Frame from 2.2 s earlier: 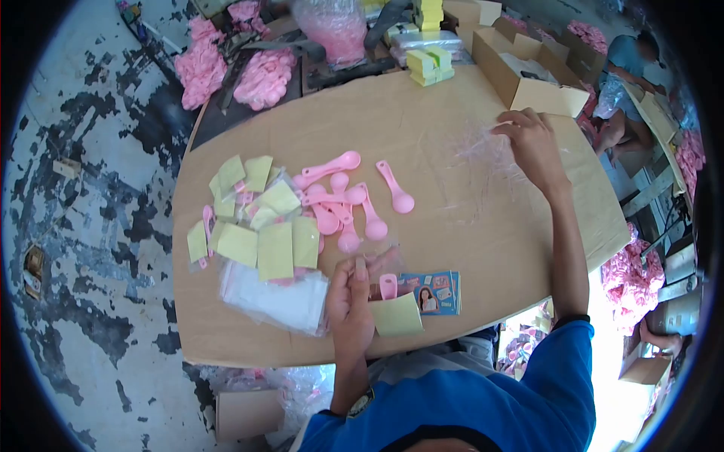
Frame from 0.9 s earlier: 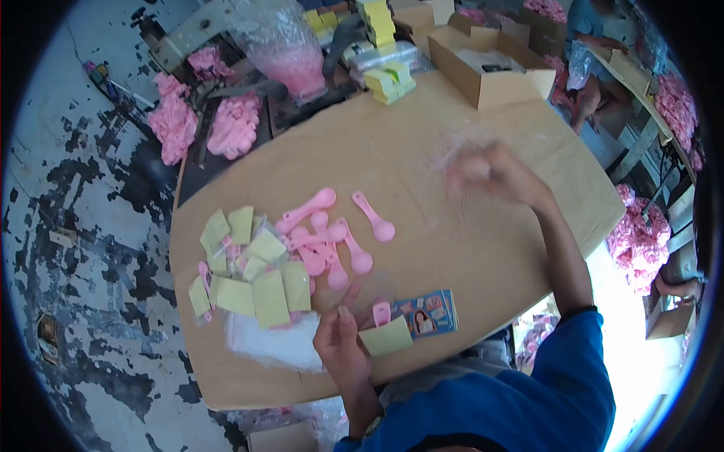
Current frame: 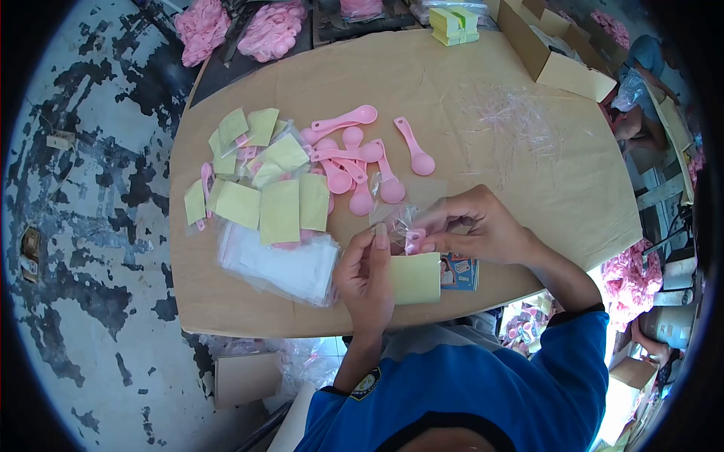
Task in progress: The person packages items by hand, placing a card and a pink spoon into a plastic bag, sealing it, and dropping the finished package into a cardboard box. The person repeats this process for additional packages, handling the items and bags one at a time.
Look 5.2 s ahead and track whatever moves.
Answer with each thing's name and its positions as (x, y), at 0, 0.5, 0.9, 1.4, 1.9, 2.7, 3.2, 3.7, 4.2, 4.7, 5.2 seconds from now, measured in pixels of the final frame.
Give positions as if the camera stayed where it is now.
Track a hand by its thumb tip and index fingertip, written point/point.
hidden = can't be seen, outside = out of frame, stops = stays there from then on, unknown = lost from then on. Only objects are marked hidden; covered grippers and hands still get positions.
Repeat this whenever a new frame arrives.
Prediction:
bagged pink spoon with yellow card: (414, 269) (424, 261) (418, 288) (392, 286) (259, 188) (261, 156) (250, 113) (592, 205) hidden hidden hidden
large bunch of bagged spoons with yellow cards: (251, 177) (251, 177) (251, 177) (251, 177) (251, 177) (228, 145) (193, 123) (513, 142) (613, 241) (626, 344) (581, 332)
left hand: (383, 240)/(386, 224) (395, 248)/(402, 224) (387, 258)/(413, 250) (379, 272)/(376, 260) (175, 216)/(169, 213) (192, 128)/(206, 121) (73, 74)/(117, 37) (509, 11)/(514, 21) (644, 226)/(626, 198) (637, 346)/(632, 329) (596, 326)/(588, 323)
right hand: (427, 242)/(411, 231) (447, 226)/(421, 216) (465, 255)/(441, 265) (422, 251)/(417, 237) (259, 186)/(247, 134) (216, 167)/(189, 126) (159, 121)/(95, 42) (525, 150)/(526, 12) (604, 259)/(645, 217) (606, 343)/(634, 344) (572, 340)/(594, 328)

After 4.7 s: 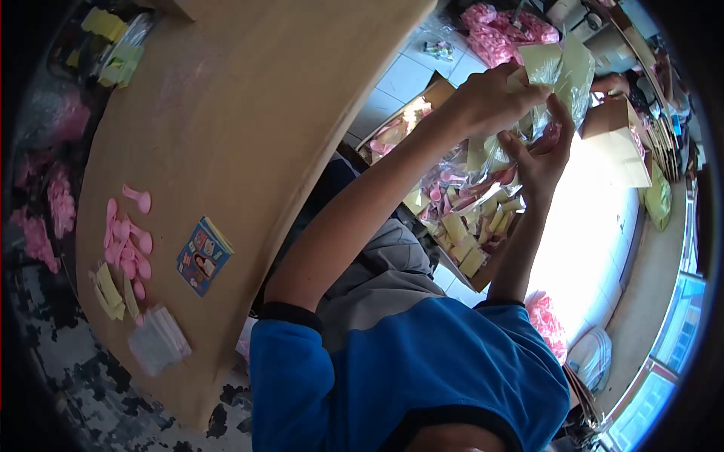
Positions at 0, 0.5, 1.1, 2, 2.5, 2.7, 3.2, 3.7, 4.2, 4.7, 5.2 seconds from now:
large bunch of bagged spoons with yellow cards: (537, 107) (485, 139) (439, 150) (419, 150) hidden hidden hidden hidden hidden hidden hidden
small bunch of bagged spoons with yellow cards: (107, 290) (107, 290) (107, 290) (107, 290) (107, 290) (107, 290) (103, 296) (107, 272) (67, 254) (71, 209) (385, 11)
bagged pink spoon with yellow card: (132, 302) (132, 302) (132, 302) (132, 302) (132, 302) (132, 302) (100, 306) (106, 303) (58, 281) (35, 262) hidden
bagged pink spoon with yellow card: hidden hidden hidden hidden (121, 306) (121, 306) (121, 306) (121, 306) (109, 299) (64, 326) hidden
left hand: (550, 97)/(525, 84) (490, 120)/(486, 124) (441, 161)/(424, 153) (427, 191)/(412, 159) (211, 387)/(212, 383) (126, 373)/(119, 370) (104, 341)/(95, 333) (93, 303)/(98, 296) (100, 297)/(98, 295) (69, 314)/(64, 313) (78, 358)/(30, 313)
right hand: (501, 132)/(550, 98) (481, 156)/(493, 123) (442, 166)/(442, 141) (449, 143)/(434, 144) (215, 186)/(233, 175) (124, 286)/(119, 289) (108, 309)/(98, 308) (115, 300)/(96, 305) (66, 289)/(56, 282) (52, 305)/(48, 288) outside

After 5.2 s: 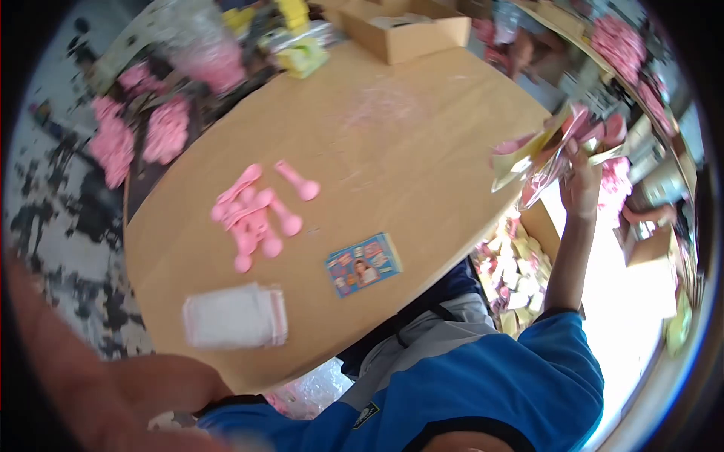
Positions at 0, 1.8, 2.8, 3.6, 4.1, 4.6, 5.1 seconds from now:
small bunch of bagged spoons with yellow cards: (554, 147) (495, 245) hidden hidden hidden hidden hidden
left hand: (282, 285)/(270, 178) (453, 298)/(469, 241) (490, 241)/(487, 209) (483, 241)/(483, 216) (488, 235)/(482, 220) (488, 229)/(488, 215) (315, 371)/(306, 370)
right hand: (576, 144)/(562, 120) (473, 255)/(490, 237) (492, 252)/(498, 261) (508, 284)/(522, 278) (491, 258)/(496, 259) (466, 240)/(478, 227) (475, 277)/(480, 265)

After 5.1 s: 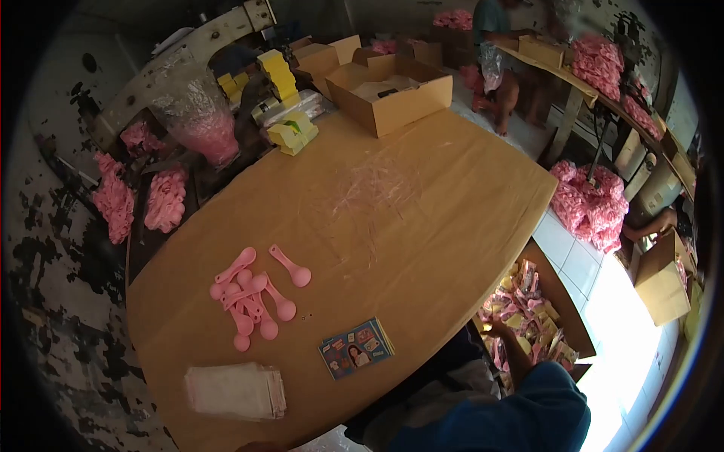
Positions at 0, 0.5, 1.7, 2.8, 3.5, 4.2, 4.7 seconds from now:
left hand: (308, 450)/(299, 450) (213, 406)/(205, 402) (223, 385)/(215, 374) (239, 353)/(233, 338) (240, 357)/(233, 339) unknown
right hand: (478, 334)/(483, 321) (488, 322)/(497, 311) (232, 387)/(222, 369) (241, 389)/(221, 372) (244, 390)/(223, 374) unknown

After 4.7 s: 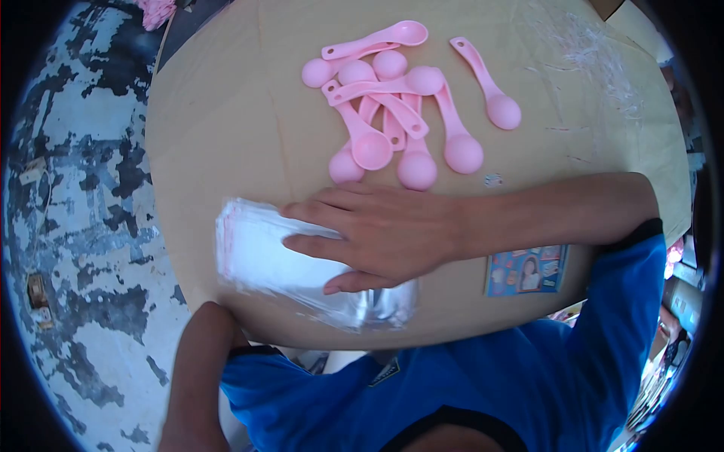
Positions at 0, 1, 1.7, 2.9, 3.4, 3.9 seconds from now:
left hand: outside (437, 313)/(445, 268) (275, 148)/(297, 167) (283, 212)/(285, 204) (308, 212)/(304, 197) (317, 203)/(315, 188)
right hand: (333, 293)/(292, 241) (335, 289)/(279, 263) (344, 326)/(286, 247) (339, 315)/(299, 239) stops

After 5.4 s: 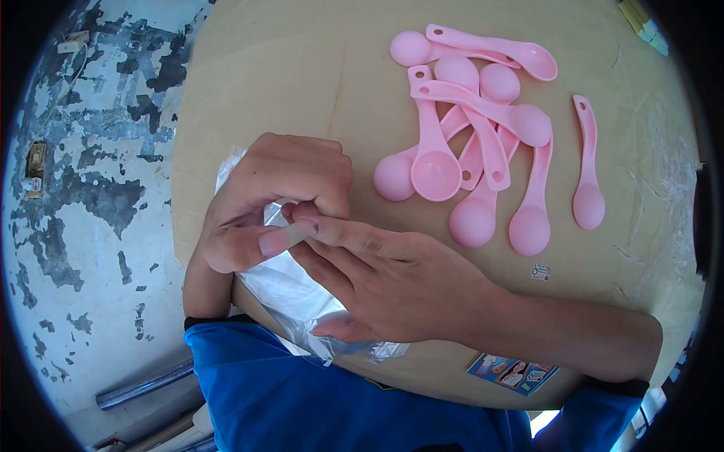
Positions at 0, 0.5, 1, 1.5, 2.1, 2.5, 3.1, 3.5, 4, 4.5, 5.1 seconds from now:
clear plastic bag: hidden hidden hidden hidden hidden (276, 289) (301, 270) (349, 277) (247, 182) (244, 179) (258, 211)
left hand: (278, 263)/(314, 223) (292, 252)/(316, 223) (204, 70)/(245, 119) (171, 71)/(230, 116) (101, 94)/(166, 106) (80, 112)/(147, 117) (86, 103)/(149, 107) (191, 95)/(213, 102) (119, 202)/(228, 126) (184, 167)/(203, 164) (189, 156)/(190, 162)
right hand: (317, 323)/(312, 233) (317, 322)/(309, 231) (312, 324)/(297, 246) (309, 300)/(302, 236) (309, 280)/(309, 247) (211, 265)/(253, 216) (257, 245)/(281, 227) (355, 240)/(386, 220) (293, 101)/(317, 96) (193, 166)/(298, 157) (307, 298)/(361, 262)

